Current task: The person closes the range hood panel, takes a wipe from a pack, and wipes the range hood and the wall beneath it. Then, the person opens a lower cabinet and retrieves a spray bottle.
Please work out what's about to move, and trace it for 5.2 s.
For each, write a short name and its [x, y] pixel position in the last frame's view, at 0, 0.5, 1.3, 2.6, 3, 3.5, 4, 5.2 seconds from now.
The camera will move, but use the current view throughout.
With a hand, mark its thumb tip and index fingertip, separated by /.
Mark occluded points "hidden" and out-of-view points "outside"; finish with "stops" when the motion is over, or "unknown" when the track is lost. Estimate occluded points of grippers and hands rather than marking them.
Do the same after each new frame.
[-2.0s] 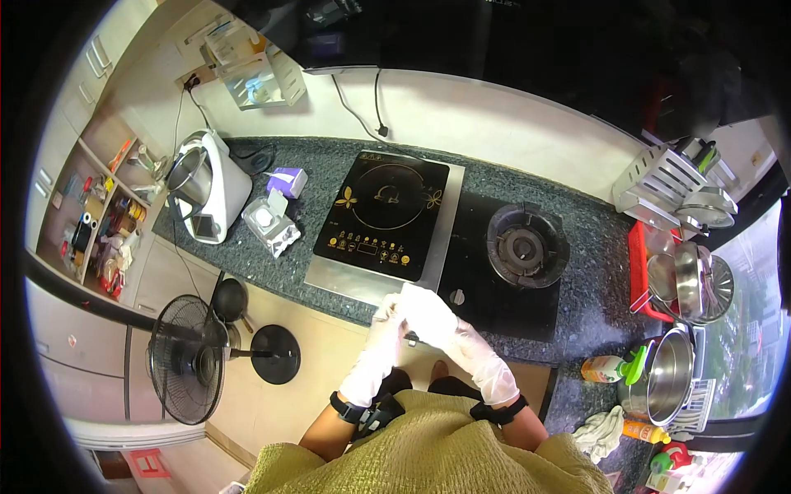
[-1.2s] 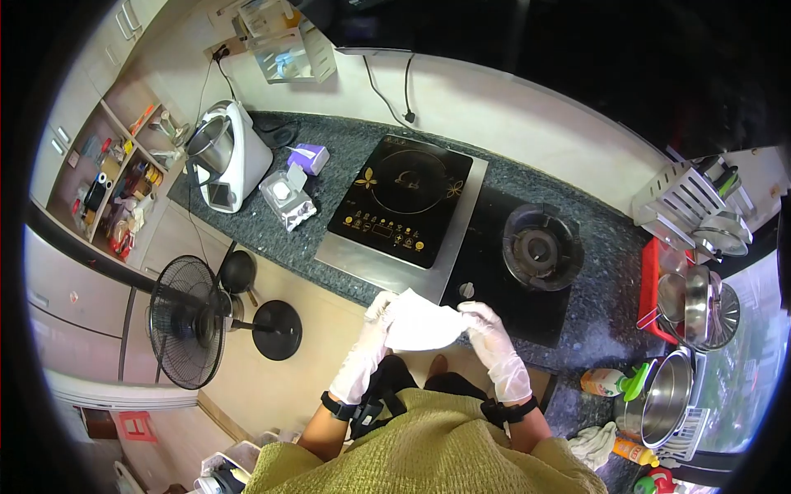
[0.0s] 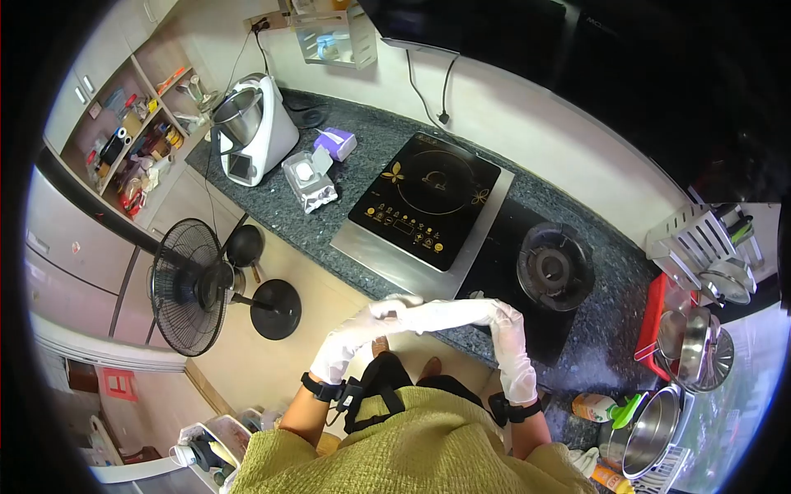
white wipe: [439, 315] [435, 319] [439, 298] [437, 335] [481, 344] [468, 349] [497, 356] [574, 378]
left hand: [411, 325]/[415, 323] [405, 303]/[409, 303] [412, 308]/[428, 299] [401, 342]/[401, 346] [432, 340]/[445, 310] [450, 352]/[459, 349] [491, 355]/[492, 355] [443, 483]/[443, 477]
right hand: [487, 307]/[478, 302] [500, 305]/[491, 300] [518, 295]/[491, 295] [498, 344]/[486, 337] [488, 346]/[487, 336] [505, 350]/[506, 338] [526, 425]/[529, 425] [304, 444]/[302, 440]

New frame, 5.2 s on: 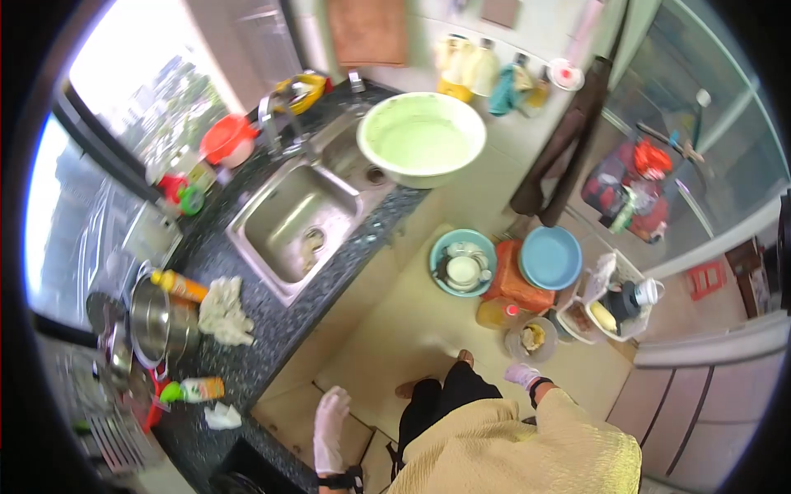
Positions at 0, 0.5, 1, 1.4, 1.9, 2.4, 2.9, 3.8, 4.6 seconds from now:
light blue basin of dishes: [463, 263] [463, 263] [463, 263] [463, 263] [460, 267] [445, 302] [438, 338] [443, 325] [443, 325]
wooden cabinet door: [424, 222] [424, 222] [424, 222] [424, 222] [424, 222] [424, 222] [424, 222] [440, 205] [480, 211]
wooden cabinet door: [362, 282] [362, 282] [362, 282] [362, 282] [362, 282] [362, 282] [362, 282] [362, 282] [381, 269]
left hand: [334, 398]/[339, 390] [427, 386]/[425, 386] [414, 370]/[412, 370] [398, 369]/[397, 369] [404, 368]/[401, 369] [401, 340]/[399, 337] [419, 264]/[408, 252] [450, 249]/[438, 241] [394, 244]/[387, 244]
right hand: [503, 375]/[505, 374] [481, 342]/[480, 345] [463, 319]/[461, 321] [461, 297]/[458, 301] [454, 296]/[453, 300] [442, 333]/[444, 333] [437, 369]/[441, 367] [457, 249]/[460, 237] [505, 235]/[504, 227]

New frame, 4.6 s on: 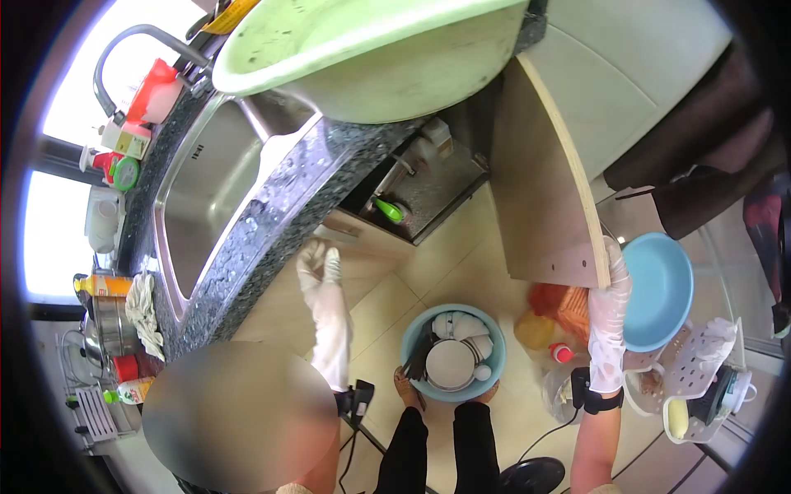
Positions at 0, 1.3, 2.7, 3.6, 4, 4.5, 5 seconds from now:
wooden cabinet door: [546, 185] [571, 182] [566, 171] stops
wooden cabinet door: [351, 266] [321, 319] [320, 321] [318, 324] [308, 311] [307, 299] [298, 293]
white spray bottle with red trigger: hidden [363, 238] [363, 238] [429, 243] [480, 248] [607, 346] [625, 417]
left hand: [329, 250]/[322, 245] [375, 332]/[373, 329] [384, 343]/[378, 341] [391, 342]/[382, 332] [375, 315]/[370, 298] [344, 248]/[350, 244] [334, 226]/[342, 218]
right hand: [592, 261]/[593, 242] [655, 241]/[655, 233] [447, 260]/[445, 244] [371, 251]/[371, 243] [520, 223]/[540, 221] [712, 288]/[704, 290] [755, 345]/[740, 348]

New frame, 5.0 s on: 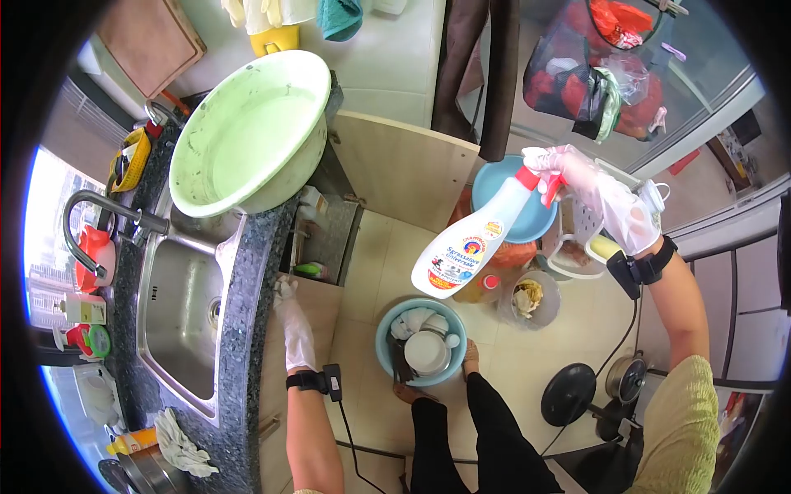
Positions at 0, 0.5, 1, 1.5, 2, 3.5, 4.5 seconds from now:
wooden cabinet door: [402, 167] [402, 167] [402, 167] [402, 167] [402, 167] [402, 167] [363, 205]
white spray bottle with red trigger: [472, 242] [476, 252] [460, 258] [456, 261] [454, 259] [338, 326] [256, 402]
left hand: [282, 283]/[284, 277] [350, 307]/[341, 299] [378, 316]/[369, 305] [385, 316]/[380, 306] [387, 315]/[382, 307] [359, 317]/[340, 308] [227, 464]/[254, 474]
right hand: [528, 159]/[530, 169] [528, 166]/[542, 179] [510, 166]/[523, 180] [500, 164]/[512, 178] [501, 167]/[516, 179] [441, 179]/[448, 152] [365, 237]/[374, 218]

